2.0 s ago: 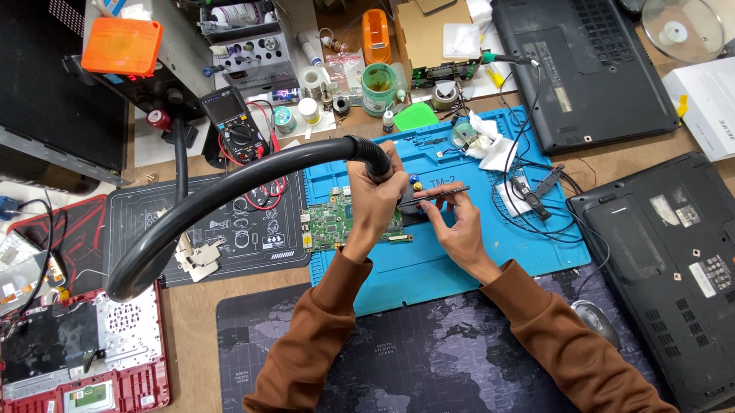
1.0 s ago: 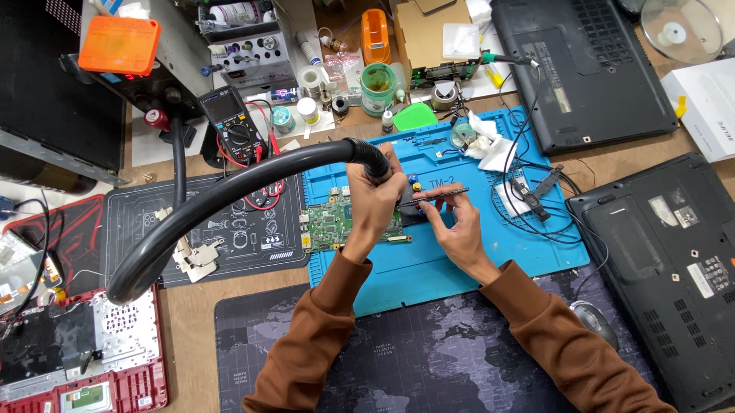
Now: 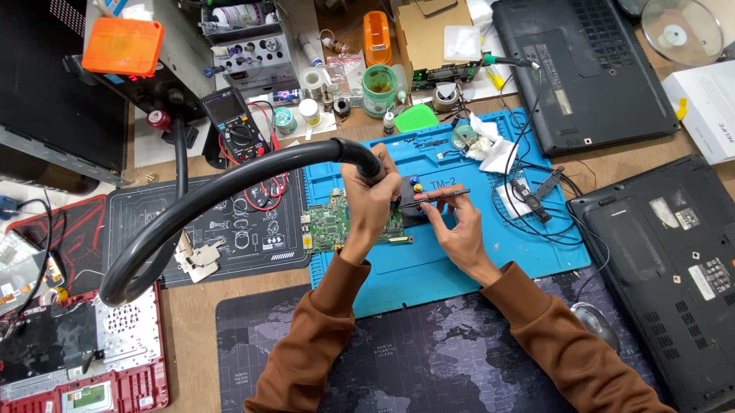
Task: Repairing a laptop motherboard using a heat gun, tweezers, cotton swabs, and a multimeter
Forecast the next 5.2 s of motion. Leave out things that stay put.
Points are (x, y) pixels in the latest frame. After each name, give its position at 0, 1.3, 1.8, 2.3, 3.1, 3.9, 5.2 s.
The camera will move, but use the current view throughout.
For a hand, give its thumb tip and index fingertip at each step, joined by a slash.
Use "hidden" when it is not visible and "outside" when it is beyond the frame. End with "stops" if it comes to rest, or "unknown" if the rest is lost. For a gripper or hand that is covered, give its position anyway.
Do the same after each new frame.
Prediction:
black hot air gun with hose: (370, 169) (368, 166) (369, 165) (367, 166) (365, 166) (322, 166) (316, 175)
metal tweezers: (436, 197) (437, 198) (438, 198) (437, 198) (438, 197) (420, 152) (440, 193)
left hand: (400, 183)/(392, 190) (400, 179)/(393, 187) (400, 179)/(395, 186) (399, 181)/(392, 188) (397, 180)/(389, 187) (359, 175)/(351, 183) (351, 171)/(343, 178)
right hand: (424, 204)/(427, 199) (423, 203)/(427, 200) (423, 203)/(426, 200) (423, 204)/(427, 200) (423, 203)/(428, 200) (409, 157)/(415, 152) (447, 208)/(445, 192)

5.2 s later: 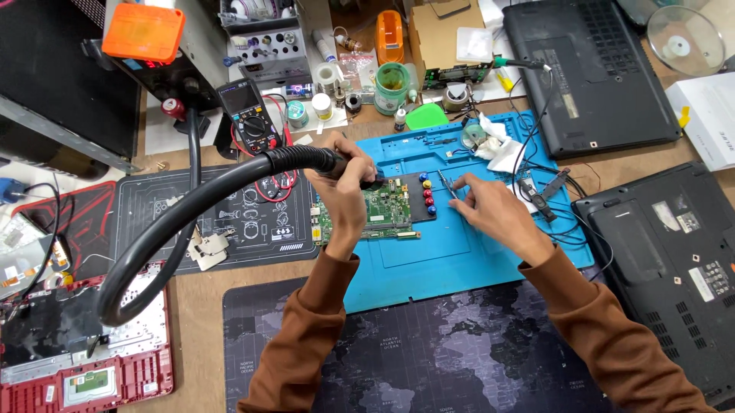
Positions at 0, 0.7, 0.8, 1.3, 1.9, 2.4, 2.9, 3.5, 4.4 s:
black hot air gun with hose: (335, 164) (290, 170) (270, 179) (192, 163) (151, 179) (66, 162) (85, 131) (84, 65) (107, 82)
metal tweezers: (450, 190) (455, 207) stops
left hand: (370, 162)/(362, 168) (260, 166)/(294, 148) (242, 174)/(276, 153) (203, 216)/(213, 208) (156, 200)/(125, 193) (65, 196)/(37, 194) (102, 173)/(111, 177) (96, 100)/(112, 112) (173, 145)/(123, 128)
right hand: (456, 205)/(455, 189) (321, 193)/(303, 194) (289, 186)/(273, 179) (205, 158)/(208, 159) (177, 281)/(162, 263) (208, 309)/(180, 322) (295, 274)/(283, 286) (270, 277)/(251, 279) (273, 288)/(247, 277)

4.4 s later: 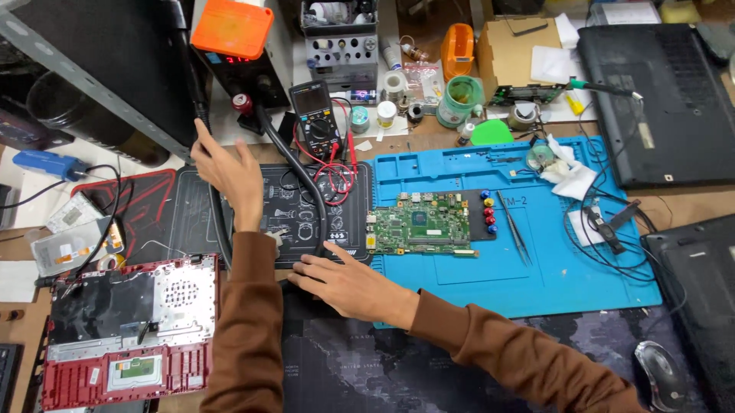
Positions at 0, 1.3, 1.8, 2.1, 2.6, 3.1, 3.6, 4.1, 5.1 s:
black hot air gun with hose: (189, 76) (206, 59) stops
white cotton wad: (555, 171) (559, 166) (484, 208) (466, 216) (464, 213) stops
left hand: (236, 141)/(195, 121) (404, 214)/(408, 201) (426, 227)/(406, 196) (427, 229)/(407, 199) (440, 253)/(412, 199) stops
right hand: (323, 294)/(299, 281) (562, 172)/(568, 172) (493, 217)/(495, 212) (473, 222)/(474, 222) (473, 209)/(472, 219) (477, 204)/(473, 207) (473, 210)/(474, 214) stops

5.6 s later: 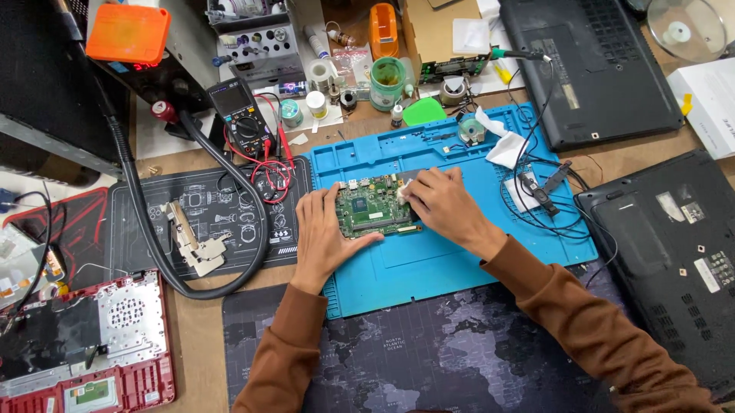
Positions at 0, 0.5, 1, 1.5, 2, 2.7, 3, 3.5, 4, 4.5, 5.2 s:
white cotton wad: (403, 193) (401, 199) (419, 162) (398, 190) (398, 190) (399, 192) (396, 181) (419, 184) (425, 175) (398, 179) (398, 188)
right hand: (405, 195)/(408, 198) (405, 204)/(410, 206) (423, 165)/(420, 164) (402, 192)/(402, 192) (402, 192)/(403, 192) (404, 192)/(408, 196) (402, 182)/(405, 183) (431, 185)/(423, 169) (423, 179)/(423, 165) (395, 181)/(400, 177) (405, 194)/(407, 193)

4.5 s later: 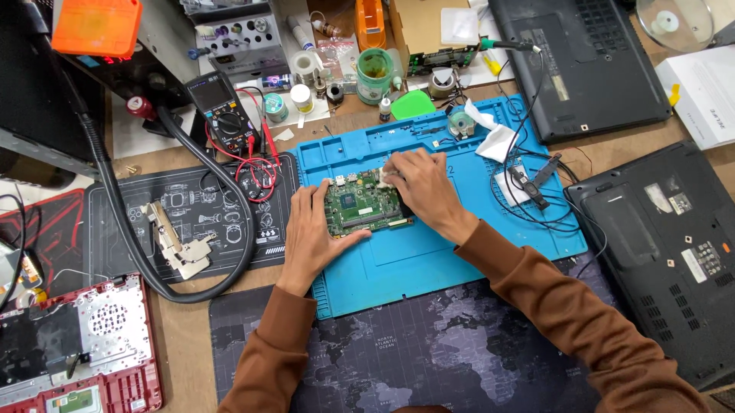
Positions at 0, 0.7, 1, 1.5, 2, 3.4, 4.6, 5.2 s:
white cotton wad: (387, 176) (387, 184) (385, 187) (383, 188) (413, 169) (385, 175) (388, 188) (446, 143)
right hand: (384, 177)/(389, 174) (395, 190)/(396, 190) (390, 187)/(391, 187) (385, 188)/(389, 190) (418, 166)/(416, 161) (390, 175)/(394, 179) (396, 194)/(399, 196) (449, 148)/(451, 144)

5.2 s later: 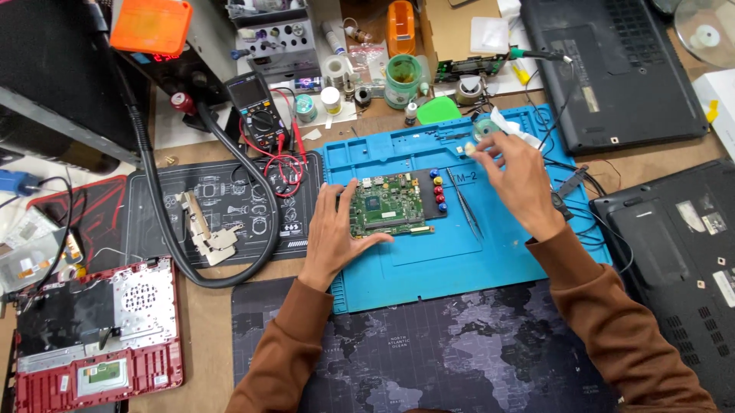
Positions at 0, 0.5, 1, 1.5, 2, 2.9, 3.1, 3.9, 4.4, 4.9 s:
white cotton wad: (471, 149) (475, 165) stops
red multimeter probe: (299, 139) (299, 139) (291, 125) (296, 103) (268, 130) (364, 208) (375, 230) (291, 241) (176, 246) (173, 245)
black multimeter probe: hidden hidden hidden (288, 95) (248, 119) (347, 199) (364, 212) (407, 187) (450, 149) (505, 139)
left hand: (392, 239)/(356, 181) (308, 167)/(297, 153) (277, 162)/(272, 150) (276, 160)/(272, 149) (270, 162)/(266, 149) (346, 202)/(353, 205) (363, 213)/(368, 215) (270, 224)/(284, 215) (179, 247)/(143, 233) (184, 245)/(144, 229)
right hand: (473, 154)/(475, 150) (352, 159)/(347, 148) (289, 130)/(293, 118) (288, 99)/(289, 88) (249, 127)/(240, 108) (351, 210)/(342, 188) (370, 212)/(362, 185) (410, 194)/(401, 179) (451, 157)/(444, 142) (490, 141)/(476, 151)

